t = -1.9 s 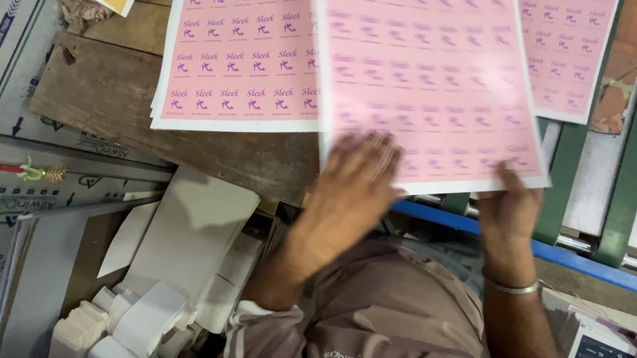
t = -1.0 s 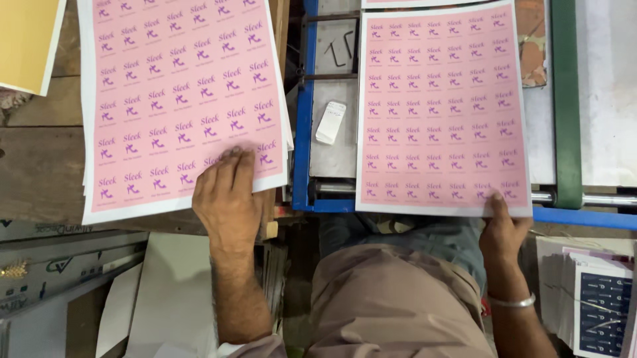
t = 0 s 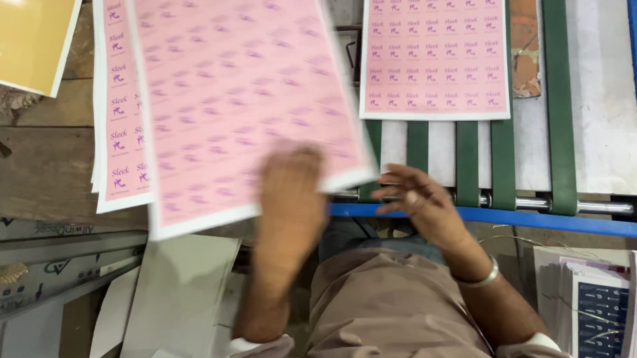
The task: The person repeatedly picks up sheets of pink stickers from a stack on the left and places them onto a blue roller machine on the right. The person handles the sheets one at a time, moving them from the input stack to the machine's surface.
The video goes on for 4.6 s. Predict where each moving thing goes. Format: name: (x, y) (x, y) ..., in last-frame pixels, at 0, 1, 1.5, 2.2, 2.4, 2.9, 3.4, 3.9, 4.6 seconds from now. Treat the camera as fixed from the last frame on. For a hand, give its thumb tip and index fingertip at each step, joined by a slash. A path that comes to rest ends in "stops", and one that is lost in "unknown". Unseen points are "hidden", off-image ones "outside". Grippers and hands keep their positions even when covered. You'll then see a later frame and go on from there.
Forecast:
pink sticker sheet: (251, 97) (442, 126) (443, 77) (437, 53) (437, 53) (437, 53) hidden hidden hidden
pink sticker sheet: (123, 109) (196, 96) (201, 100) (272, 111) (320, 102) (433, 97) (437, 91) (394, 82) (394, 82)
pink sticker sheet: hidden hidden hidden (120, 112) (120, 112) (177, 100) (194, 94) (180, 116) (401, 88)
left hand: (316, 185)/(316, 150) (256, 175)/(250, 154) (263, 187)/(258, 164) (367, 200)/(361, 165) (385, 229)/(372, 188) (261, 165)/(258, 147) (268, 162)/(257, 142) (238, 160)/(231, 136) (301, 160)/(284, 128)
right hand: (410, 196)/(393, 171) (497, 212)/(507, 203) (490, 151)/(495, 149) (392, 196)/(374, 171) (428, 167)/(432, 143) (507, 178)/(521, 163) (492, 180)/(504, 175) (477, 157)/(467, 152) (482, 147)/(497, 124)

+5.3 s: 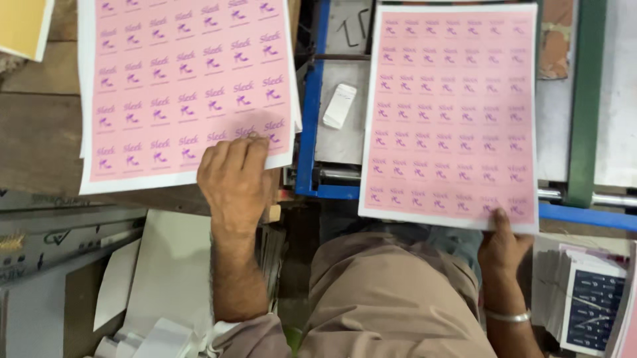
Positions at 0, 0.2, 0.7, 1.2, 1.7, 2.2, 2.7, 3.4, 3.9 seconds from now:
pink sticker sheet: (453, 114) (455, 92) (464, 51) (464, 51) hidden hidden hidden hidden hidden
pink sticker sheet: (189, 78) (192, 73) (202, 77) (295, 99) (461, 76) (453, 116) (455, 61) (473, 33) (473, 33)
pink sticker sheet: hidden hidden hidden (133, 73) (187, 66) (198, 71) (199, 67) (312, 95) (469, 91)
pink sticker sheet: hidden hidden hidden hidden hidden hidden hidden (143, 76) (194, 57)
left hand: (257, 153)/(263, 139) (263, 158)/(263, 138) (262, 175)/(260, 144) (365, 193)/(372, 156) (266, 148)/(261, 120) (260, 153)/(262, 145) (269, 173)/(266, 148) (400, 210)/(393, 171) (272, 149)/(264, 126)
right hand: (499, 212)/(512, 203) (501, 183)/(509, 179) (495, 155)/(491, 148) (407, 202)/(390, 166) (518, 158)/(535, 151) (504, 213)/(506, 207) (504, 147)/(501, 143) (413, 169)/(409, 143) (516, 173)/(529, 161)

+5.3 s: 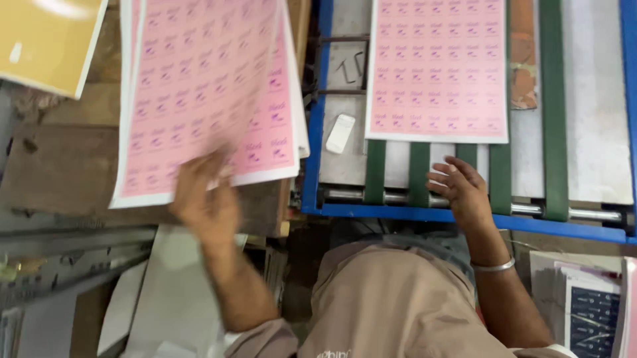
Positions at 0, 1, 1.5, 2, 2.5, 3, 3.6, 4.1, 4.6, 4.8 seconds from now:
pink sticker sheet: (199, 85) (442, 116) (453, 96) (433, 71) (433, 71) (433, 71) hidden hidden hidden hidden
pink sticker sheet: (271, 124) (211, 86) (226, 84) (213, 106) (303, 105) (459, 86) (443, 103) (443, 71) (451, 59) (451, 59)
pink sticker sheet: hidden hidden hidden hidden (152, 119) (211, 98) (216, 89) (220, 91) (298, 102) (327, 108)
left hand: (221, 169)/(224, 151) (283, 161)/(285, 149) (282, 170)/(282, 153) (276, 182)/(278, 152) (392, 188)/(386, 153) (280, 160)/(279, 139) (274, 167)/(274, 151) (275, 189)/(275, 158) (370, 183)/(371, 152) (380, 211)/(368, 173)
right hand: (453, 166)/(447, 157) (495, 196)/(506, 187) (490, 182)/(491, 180) (483, 155)/(480, 150) (405, 160)/(397, 136) (517, 155)/(536, 145) (489, 184)/(493, 184) (482, 142)/(476, 139) (401, 183)/(382, 158) (422, 157)/(418, 142)

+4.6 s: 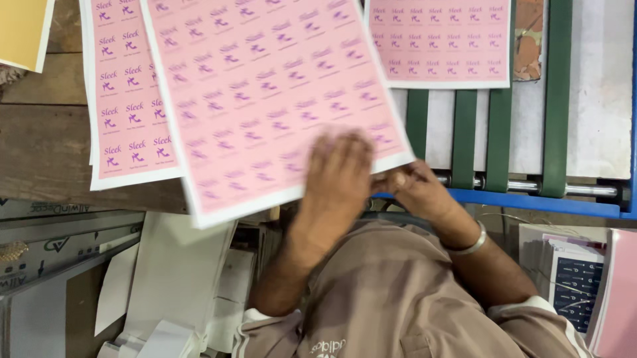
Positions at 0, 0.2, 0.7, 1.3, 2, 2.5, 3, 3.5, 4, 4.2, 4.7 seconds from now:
pink sticker sheet: (277, 92) (309, 97) (454, 78) (452, 65) (430, 31) (430, 31) hidden hidden hidden hidden hidden
pink sticker sheet: (127, 89) (127, 89) (190, 73) (201, 74) (184, 86) (344, 82) (445, 87) (443, 62) (438, 43) (438, 43) hidden
pink sticker sheet: hidden hidden hidden hidden (281, 106) (281, 106) (190, 79) (196, 76) (177, 97) (264, 95) (440, 63)
pink sticker sheet: hidden hidden hidden hidden hidden hidden hidden hidden (277, 90) (277, 90) (185, 91)
left hand: (366, 173)/(366, 140) (376, 203)/(363, 163) (268, 154)/(265, 136) (267, 161)/(264, 139) (243, 160)/(241, 125) (329, 176)/(309, 140) (271, 145)/(267, 129) (267, 150)/(258, 131) (246, 136)/(241, 110) (362, 154)/(363, 122) (287, 125)/(265, 96)
right hand: (398, 172)/(378, 145) (420, 143)/(416, 126) (511, 161)/(521, 152) (501, 145)/(510, 146) (450, 141)/(440, 128) (469, 119)/(477, 94) (504, 175)/(513, 163) (494, 139)/(506, 142) (468, 131)/(463, 123) (415, 164)/(399, 141) (511, 120)/(534, 107)

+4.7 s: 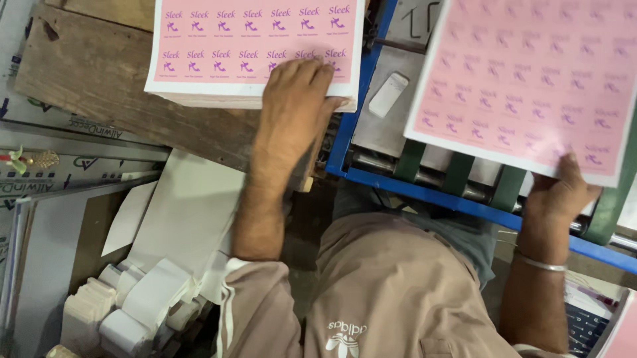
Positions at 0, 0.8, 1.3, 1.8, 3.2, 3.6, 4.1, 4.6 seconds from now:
pink sticker sheet: (527, 75) (528, 81) (573, 39) (573, 39) hidden hidden hidden hidden
pink sticker sheet: (256, 40) (293, 12) (286, 9) (476, 27) (565, 55) (601, 16) stops
pink sticker sheet: hidden hidden (344, 81) (344, 81) (280, 15) (230, 20) (409, 68) (513, 96)
pink sticker sheet: hidden hidden hidden hidden hidden (305, 62) (305, 62) (265, 27)
left hand: (344, 102)/(330, 66) (324, 117)/(332, 107) (295, 107)/(300, 86) (438, 192)/(444, 145) (335, 132)/(334, 97) (243, 77)/(243, 83) (430, 192)/(427, 154) (329, 121)/(336, 101)
right hand: (566, 154)/(593, 146) (524, 184)/(542, 181) (526, 159)/(523, 153) (466, 150)/(462, 129) (542, 160)/(541, 155) (506, 163)/(500, 156) (496, 145)/(502, 122) (547, 191)/(564, 185)

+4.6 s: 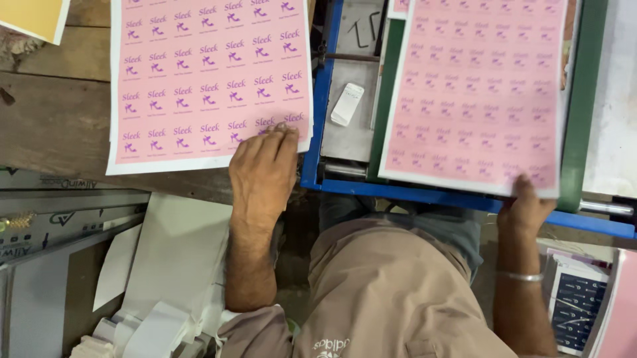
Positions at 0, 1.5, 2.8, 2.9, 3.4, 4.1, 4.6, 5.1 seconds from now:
pink sticker sheet: (476, 87) (482, 39) hidden hidden hidden hidden hidden hidden
pink sticker sheet: (211, 68) (309, 87) (462, 69) (462, 59) (472, 43) (472, 43) hidden hidden
pink sticker sheet: hidden (155, 65) (225, 52) (224, 50) (278, 70) (484, 69) (459, 104) (465, 54)
pink sticker sheet: hidden hidden hidden hidden (150, 72) (216, 54) (219, 64) (222, 57)
left hand: (292, 146)/(294, 127) (404, 200)/(400, 153) (285, 152)/(290, 130) (286, 160)/(288, 132) (325, 162)/(327, 132) (283, 137)/(282, 109) (274, 152)/(283, 133) (282, 161)/(281, 132)
right hand: (523, 175)/(539, 166) (415, 161)/(405, 140) (509, 147)/(516, 153) (507, 141)/(511, 143) (446, 165)/(434, 142) (533, 149)/(546, 142) (501, 194)/(504, 186) (504, 141)/(502, 134)

